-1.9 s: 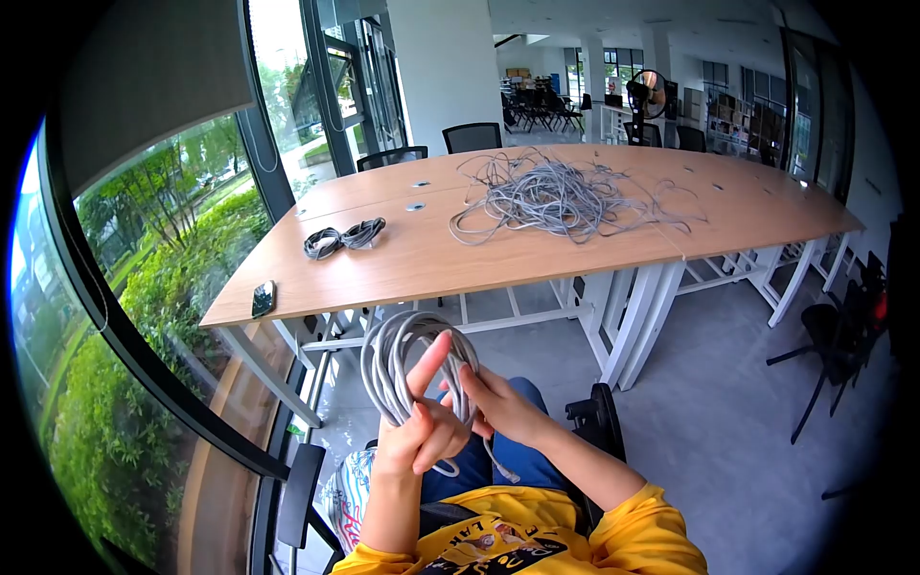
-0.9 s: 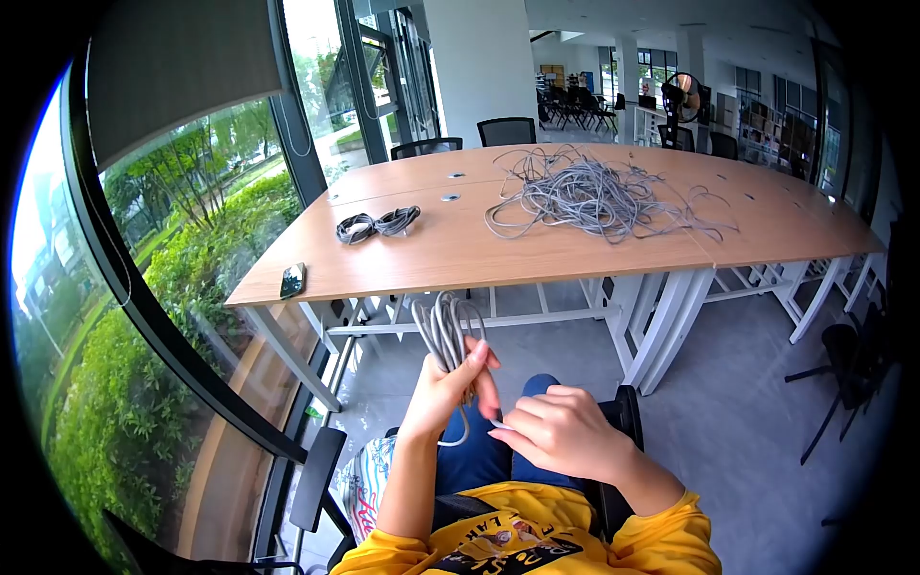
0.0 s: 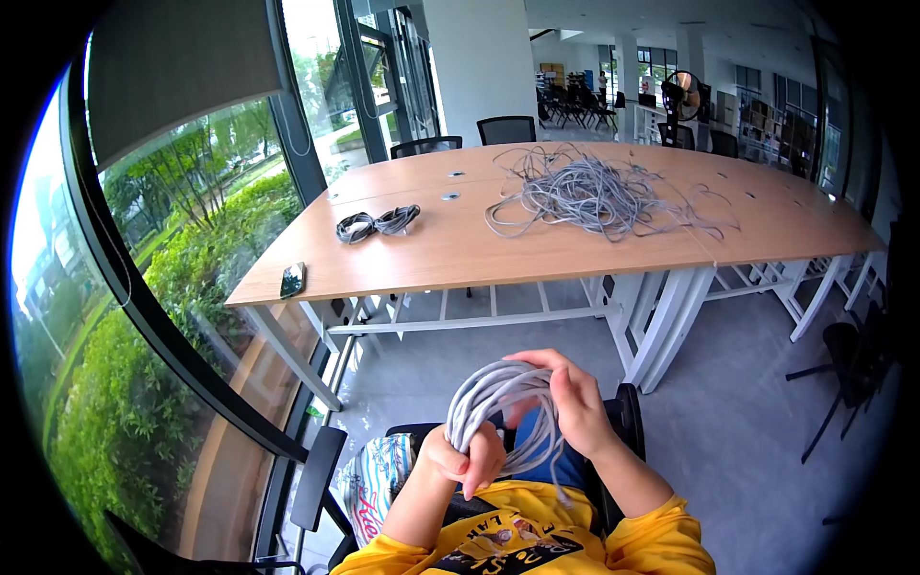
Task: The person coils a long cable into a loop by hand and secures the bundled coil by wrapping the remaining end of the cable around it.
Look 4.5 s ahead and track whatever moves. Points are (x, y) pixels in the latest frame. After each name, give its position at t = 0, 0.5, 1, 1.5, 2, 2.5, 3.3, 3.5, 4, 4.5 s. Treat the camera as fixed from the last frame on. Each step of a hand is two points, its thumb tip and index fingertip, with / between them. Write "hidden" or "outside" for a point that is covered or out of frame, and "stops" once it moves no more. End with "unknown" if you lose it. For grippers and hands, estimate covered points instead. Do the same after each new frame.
coiled gray network cable: (506, 414) (519, 385) (507, 408) (507, 409) (506, 401) (492, 373) (495, 369) (495, 367) (492, 367) (489, 372)
left hand: (445, 468)/(462, 491) (513, 388)/(501, 353) (500, 390)/(497, 391) (496, 402)/(505, 380) (488, 371)/(498, 356) (470, 350)/(472, 342) (482, 359)/(482, 345) (486, 354)/(484, 329) (469, 358)/(478, 333) (474, 359)/(478, 347)
right hand: (551, 373)/(517, 355) (546, 336)/(547, 354) (523, 385)/(513, 374) (538, 360)/(547, 356) (530, 390)/(515, 383) (506, 395)/(515, 369) (512, 373)/(512, 361) (514, 369)/(515, 357) (521, 368)/(511, 371) (514, 376)/(512, 352)

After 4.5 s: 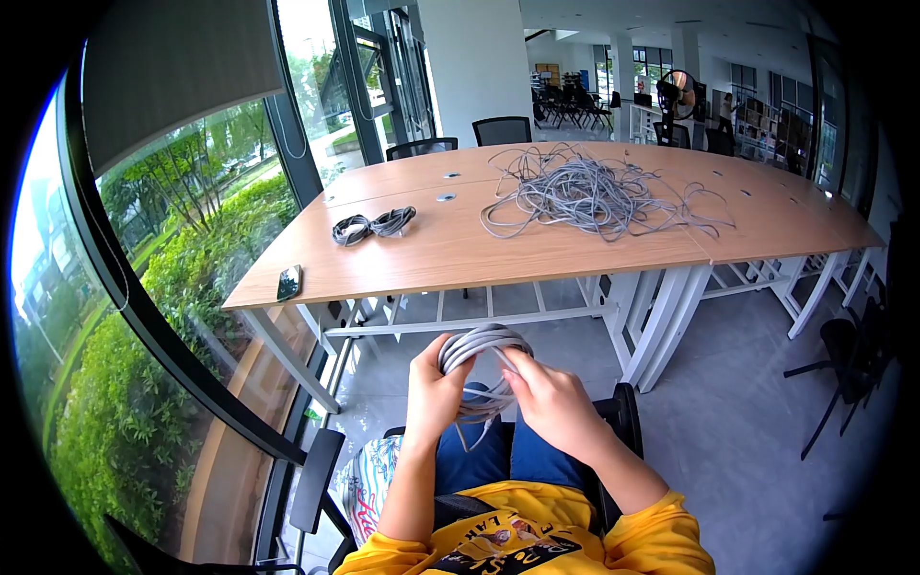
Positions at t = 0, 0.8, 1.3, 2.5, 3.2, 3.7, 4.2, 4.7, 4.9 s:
coiled gray network cable: (484, 372) (503, 398) (482, 375) (499, 361) (505, 364) (506, 365) (511, 379) (516, 394) (517, 392)
left hand: (469, 359)/(474, 348) (494, 383)/(499, 357) (464, 355)/(466, 316) (480, 349)/(491, 335) (485, 357)/(496, 365) (490, 363)/(496, 349) (485, 381)/(460, 307) (512, 391)/(508, 385) (513, 385)/(512, 378)
right hand: (510, 376)/(507, 352) (534, 349)/(515, 360) (536, 345)/(525, 333) (519, 332)/(519, 342) (531, 329)/(537, 347) (529, 333)/(521, 338) (528, 356)/(528, 347) (522, 370)/(531, 365) (522, 366)/(532, 362)

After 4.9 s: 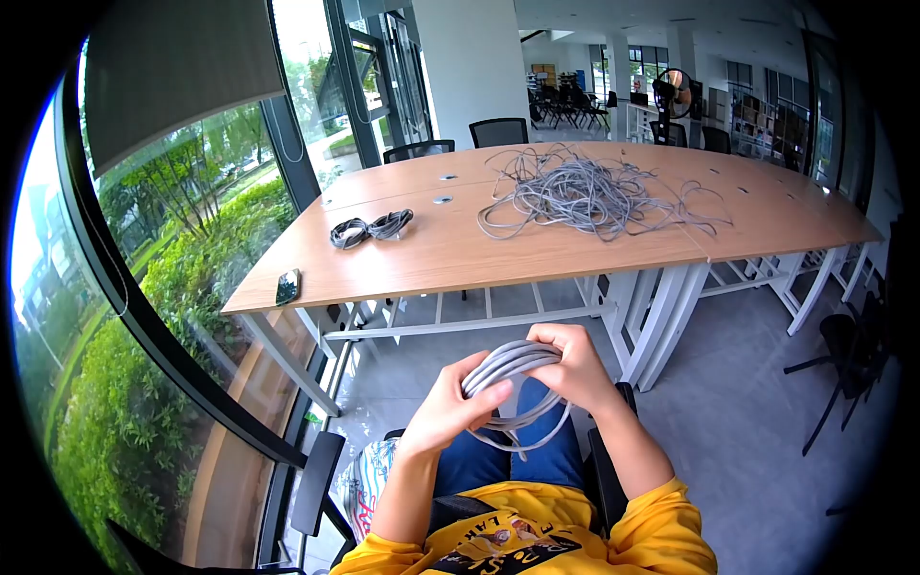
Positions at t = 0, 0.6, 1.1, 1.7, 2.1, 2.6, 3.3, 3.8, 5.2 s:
coiled gray network cable: (515, 392) (503, 392) (497, 413) (509, 413) (509, 387) (485, 364) (440, 347) (471, 352) (503, 396)
left hand: (511, 385)/(509, 379) (482, 372)/(486, 383) (472, 405)/(478, 385) (497, 403)/(495, 401) (496, 370)/(493, 372) (467, 343)/(470, 350) (409, 334)/(400, 307) (447, 339)/(444, 329) (476, 372)/(487, 374)
right hand: (520, 367)/(530, 362) (530, 370)/(517, 344) (556, 341)/(549, 338) (534, 319)/(536, 318) (524, 320)/(514, 340) (499, 386)/(512, 378) (557, 365)/(569, 380) (515, 362)/(532, 350) (524, 332)/(509, 332)

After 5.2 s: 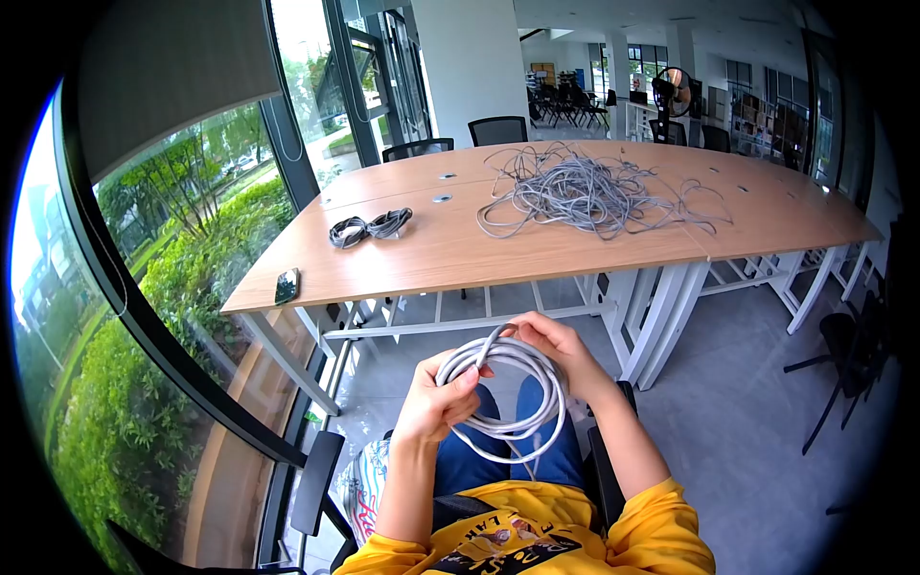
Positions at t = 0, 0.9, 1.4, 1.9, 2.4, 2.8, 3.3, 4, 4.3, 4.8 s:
coiled gray network cable: (502, 395) (497, 376) (503, 391) (472, 374) (501, 382) (495, 374) (490, 374) (488, 365) (471, 373) (468, 373)
left hand: (474, 371)/(486, 373) (496, 361)/(477, 328) (498, 367)/(493, 344) (447, 344)/(443, 332) (474, 361)/(471, 332) (463, 356)/(456, 306) (455, 354)/(455, 325) (458, 347)/(454, 330) (454, 344)/(426, 311) (435, 343)/(427, 311)
right hand: (523, 331)/(508, 330) (511, 354)/(513, 351) (508, 372)/(513, 371) (537, 375)/(526, 371) (530, 338)/(515, 340) (535, 335)/(506, 357) (542, 357)/(541, 348) (515, 392)/(517, 378) (533, 356)/(525, 350) (565, 359)/(547, 356)

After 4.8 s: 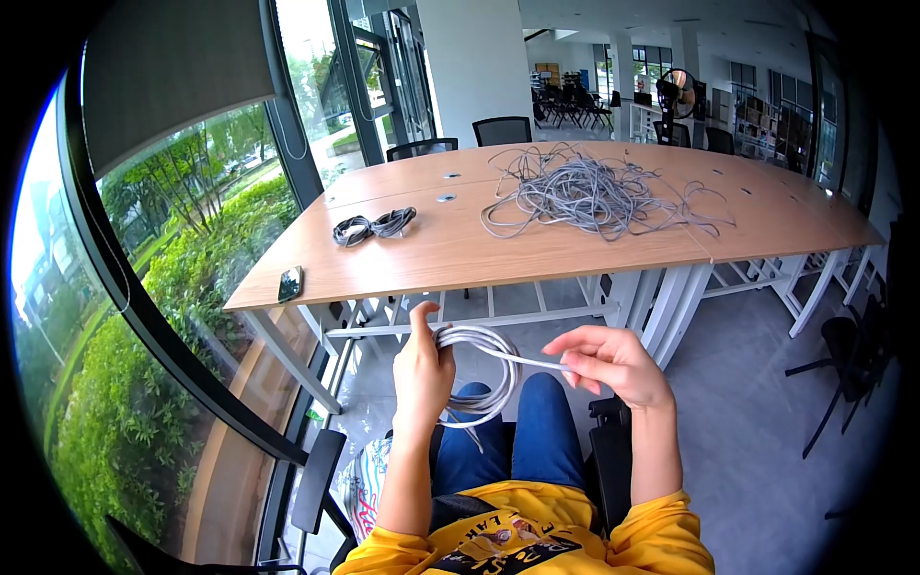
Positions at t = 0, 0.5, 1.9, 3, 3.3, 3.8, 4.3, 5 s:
coiled gray network cable: (471, 372) (485, 378) (508, 367) (522, 413) (518, 414) (516, 411) (523, 413) (516, 400)
left hand: (439, 342)/(431, 310) (455, 351)/(464, 324) (492, 352)/(480, 332) (507, 388)/(514, 372) (507, 393)/(520, 369) (506, 385)/(499, 362) (496, 372)/(508, 372) (497, 374)/(500, 383)
right hand: (569, 359)/(551, 356) (516, 377)/(534, 375) (543, 308)/(549, 323) (515, 358)/(540, 365) (517, 340)/(535, 353) (532, 351)/(526, 355) (543, 331)/(546, 310) (537, 351)/(541, 302)

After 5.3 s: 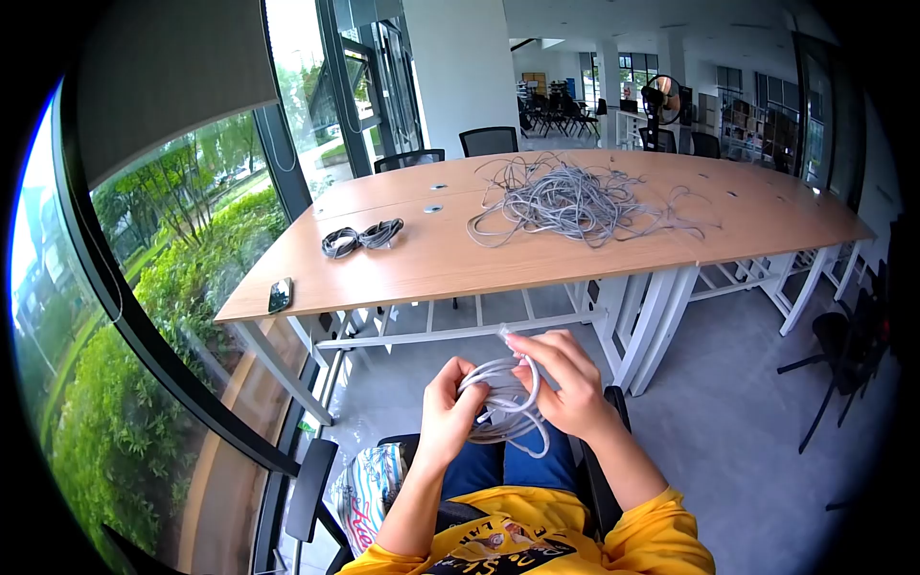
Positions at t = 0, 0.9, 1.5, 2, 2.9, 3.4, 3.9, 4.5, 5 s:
coiled gray network cable: (502, 401) (499, 400) (512, 422) (506, 409) (488, 398) (475, 387) (484, 382) stops
left hand: (481, 382)/(481, 388) (475, 371)/(474, 371) (520, 404)/(509, 394) (495, 375)/(494, 366) (477, 358)/(476, 348) (462, 352)/(458, 342) (472, 356)/(464, 343) (471, 361)/(472, 353) (470, 357)/(471, 347)
right hand: (518, 369)/(516, 338) (510, 358)/(507, 342) (524, 329)/(527, 319) (516, 401)/(510, 402) (537, 363)/(525, 351) (488, 391)/(483, 371) (505, 357)/(498, 332) (492, 370)/(488, 334) (500, 367)/(499, 332)

